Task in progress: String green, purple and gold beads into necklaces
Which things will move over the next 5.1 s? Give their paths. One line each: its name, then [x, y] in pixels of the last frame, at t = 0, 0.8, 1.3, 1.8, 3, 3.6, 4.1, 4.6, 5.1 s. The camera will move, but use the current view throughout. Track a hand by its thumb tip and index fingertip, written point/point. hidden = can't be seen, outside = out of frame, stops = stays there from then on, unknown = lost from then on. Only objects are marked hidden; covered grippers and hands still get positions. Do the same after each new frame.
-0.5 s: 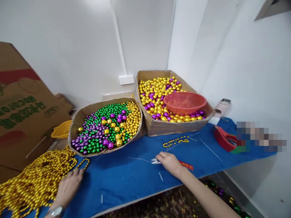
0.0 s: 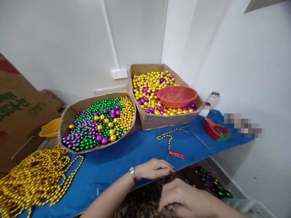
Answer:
pink thread snips: [173, 207] [198, 175] [199, 174] [197, 154] [194, 151] stops
long beading needle: [200, 139] [200, 139] [200, 139] [200, 139] [196, 135] [198, 161] [178, 177] stops
left hand: [167, 171]/[171, 176] [193, 171]/[192, 173] [190, 169]/[190, 171] [182, 162]/[181, 167] [160, 151]/[160, 156] [158, 152]/[159, 155] stops
right hand: [169, 209]/[164, 214] [203, 180]/[198, 176] [202, 176]/[197, 174] [197, 156]/[195, 153] [196, 142]/[199, 138] [175, 152]/[175, 152] [166, 162]/[163, 161] stops

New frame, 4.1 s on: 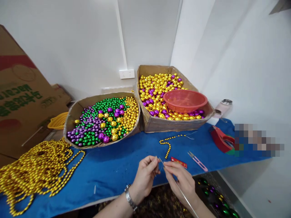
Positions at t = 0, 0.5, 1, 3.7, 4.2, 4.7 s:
long beading needle: [179, 188] [179, 190] [179, 190] hidden hidden [169, 141]
short gold bead strand with thread: [165, 143] [165, 143] [165, 143] hidden hidden [169, 136]
red tape dispenser: [225, 141] [225, 141] [225, 141] [202, 98] hidden hidden
right hand: [167, 170]/[165, 168] [167, 171]/[164, 169] [167, 171]/[164, 169] [200, 100]/[201, 99] unknown

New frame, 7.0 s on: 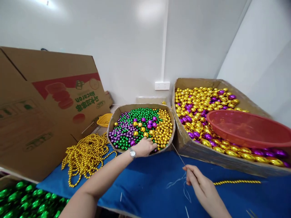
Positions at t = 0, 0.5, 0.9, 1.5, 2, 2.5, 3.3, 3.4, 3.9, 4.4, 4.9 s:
long beading needle: [180, 157] [166, 164] [167, 167] [166, 164] [164, 165] [163, 166] [164, 159] [164, 159] [167, 158] [165, 161] [165, 164]
short gold bead strand with thread: [236, 182] [225, 177] stops
small green bead: hidden [153, 148] [155, 152] [172, 170] [170, 168] [168, 169] [174, 167] [174, 166] [176, 168] [174, 169] [174, 172]
medium gold bead: hidden [144, 142] [144, 142] [148, 144] [151, 145] [155, 153] [168, 162] [168, 160] [170, 161] [167, 162] [167, 165]
left hand: [152, 150]/[155, 149] [153, 150]/[156, 148] [156, 155]/[158, 151] [148, 143]/[146, 140] [150, 144]/[150, 142] [155, 152]/[154, 149] [158, 152]/[159, 147] [159, 150]/[161, 148] [157, 147]/[159, 145] [157, 149]/[158, 147] [156, 152]/[157, 150]
right hand: [188, 172]/[183, 170] [181, 179]/[175, 175] [180, 180]/[175, 174] [180, 179]/[174, 173] [177, 179]/[171, 174] [175, 179]/[170, 174] [180, 177]/[176, 174] [182, 177]/[177, 173] [180, 176]/[177, 173] [179, 178]/[176, 174] [182, 182]/[177, 175]

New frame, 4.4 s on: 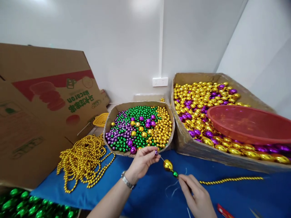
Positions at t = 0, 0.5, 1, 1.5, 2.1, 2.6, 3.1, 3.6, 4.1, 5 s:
long beading needle: [165, 162] [165, 166] [166, 172] [162, 171] [156, 182] [153, 185] [147, 186] [149, 193] [151, 189] [154, 194]
short gold bead strand with thread: [231, 179] [230, 180] [230, 182] [230, 183] [230, 188] [232, 192] [221, 196] [230, 198] [231, 195] [232, 192]
small green bead: [175, 174] [175, 177] [172, 183] [173, 188] [175, 195] stops
medium gold bead: [168, 165] [167, 169] [169, 178] [170, 179] [168, 209] stops
small purple bead: [156, 153] [154, 156] [165, 171] [169, 174] hidden hidden hidden hidden hidden hidden
large green bead: hidden hidden hidden hidden hidden hidden [52, 200] [129, 175] [127, 175] [140, 187]
left hand: [156, 151]/[158, 148] [155, 154]/[156, 151] [163, 167]/[162, 168] [158, 169]/[161, 170] [69, 211]/[65, 205] unknown
right hand: [181, 181]/[177, 177] [184, 185]/[178, 177] [177, 185]/[173, 180] [176, 179]/[171, 168] [166, 193]/[160, 184] [165, 197]/[159, 188] [160, 201]/[155, 197] [165, 215]/[158, 204] [168, 210]/[162, 200] [167, 206]/[160, 201]

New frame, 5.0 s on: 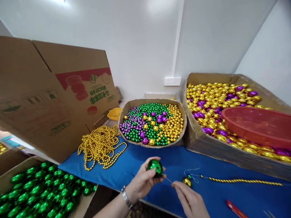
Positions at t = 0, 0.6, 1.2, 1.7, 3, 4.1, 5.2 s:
long beading needle: [166, 177] [174, 171] [176, 162] [176, 163] [172, 168] [165, 169] [165, 169]
large green bead: [155, 168] [175, 173] [180, 167] [179, 168] [174, 181] [185, 178] [185, 178]
medium purple bead: [145, 141] [145, 141] [145, 141] [145, 141] [145, 141] [153, 149] [157, 158]
left hand: [157, 170]/[159, 159] [164, 149]/[168, 143] [172, 134]/[175, 134] [167, 147]/[167, 145] [172, 168]/[174, 168] [152, 146]/[152, 144] [161, 161]/[156, 153]
right hand: [178, 188]/[172, 184] [187, 185]/[180, 179] [191, 182]/[185, 177] [193, 184]/[186, 178] [176, 178]/[171, 168] [179, 186]/[171, 179] [177, 185]/[170, 179]

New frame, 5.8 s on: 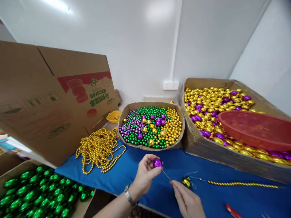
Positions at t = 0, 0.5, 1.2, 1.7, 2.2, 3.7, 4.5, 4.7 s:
long beading needle: [165, 174] [163, 167] [161, 168] [160, 169] [161, 169] [169, 161] [161, 165] [161, 166]
large green bead: [183, 181] [183, 181] hidden hidden hidden [177, 192] [177, 194] hidden
medium purple bead: [157, 163] [169, 174] [166, 175] [166, 176] [167, 176] [174, 170] [168, 175] [168, 176]
small green bead: hidden hidden [149, 153] [150, 157] [150, 156] [170, 162] [163, 167] [162, 168]
medium gold bead: [151, 142] [151, 142] [151, 142] [151, 142] [151, 142] [155, 144] [154, 151] [153, 151]
left hand: [163, 169]/[157, 159] [139, 143]/[139, 143] [148, 152]/[150, 150] [151, 158]/[150, 153] [149, 154]/[151, 152] [156, 144]/[158, 139] [152, 147]/[153, 145] [152, 147]/[153, 145]
right hand: [176, 189]/[169, 183] [178, 187]/[172, 180] [176, 187]/[169, 180] [176, 188]/[170, 182] [177, 189]/[170, 182] [181, 183]/[175, 177] [178, 188]/[172, 181] [177, 188]/[170, 181]

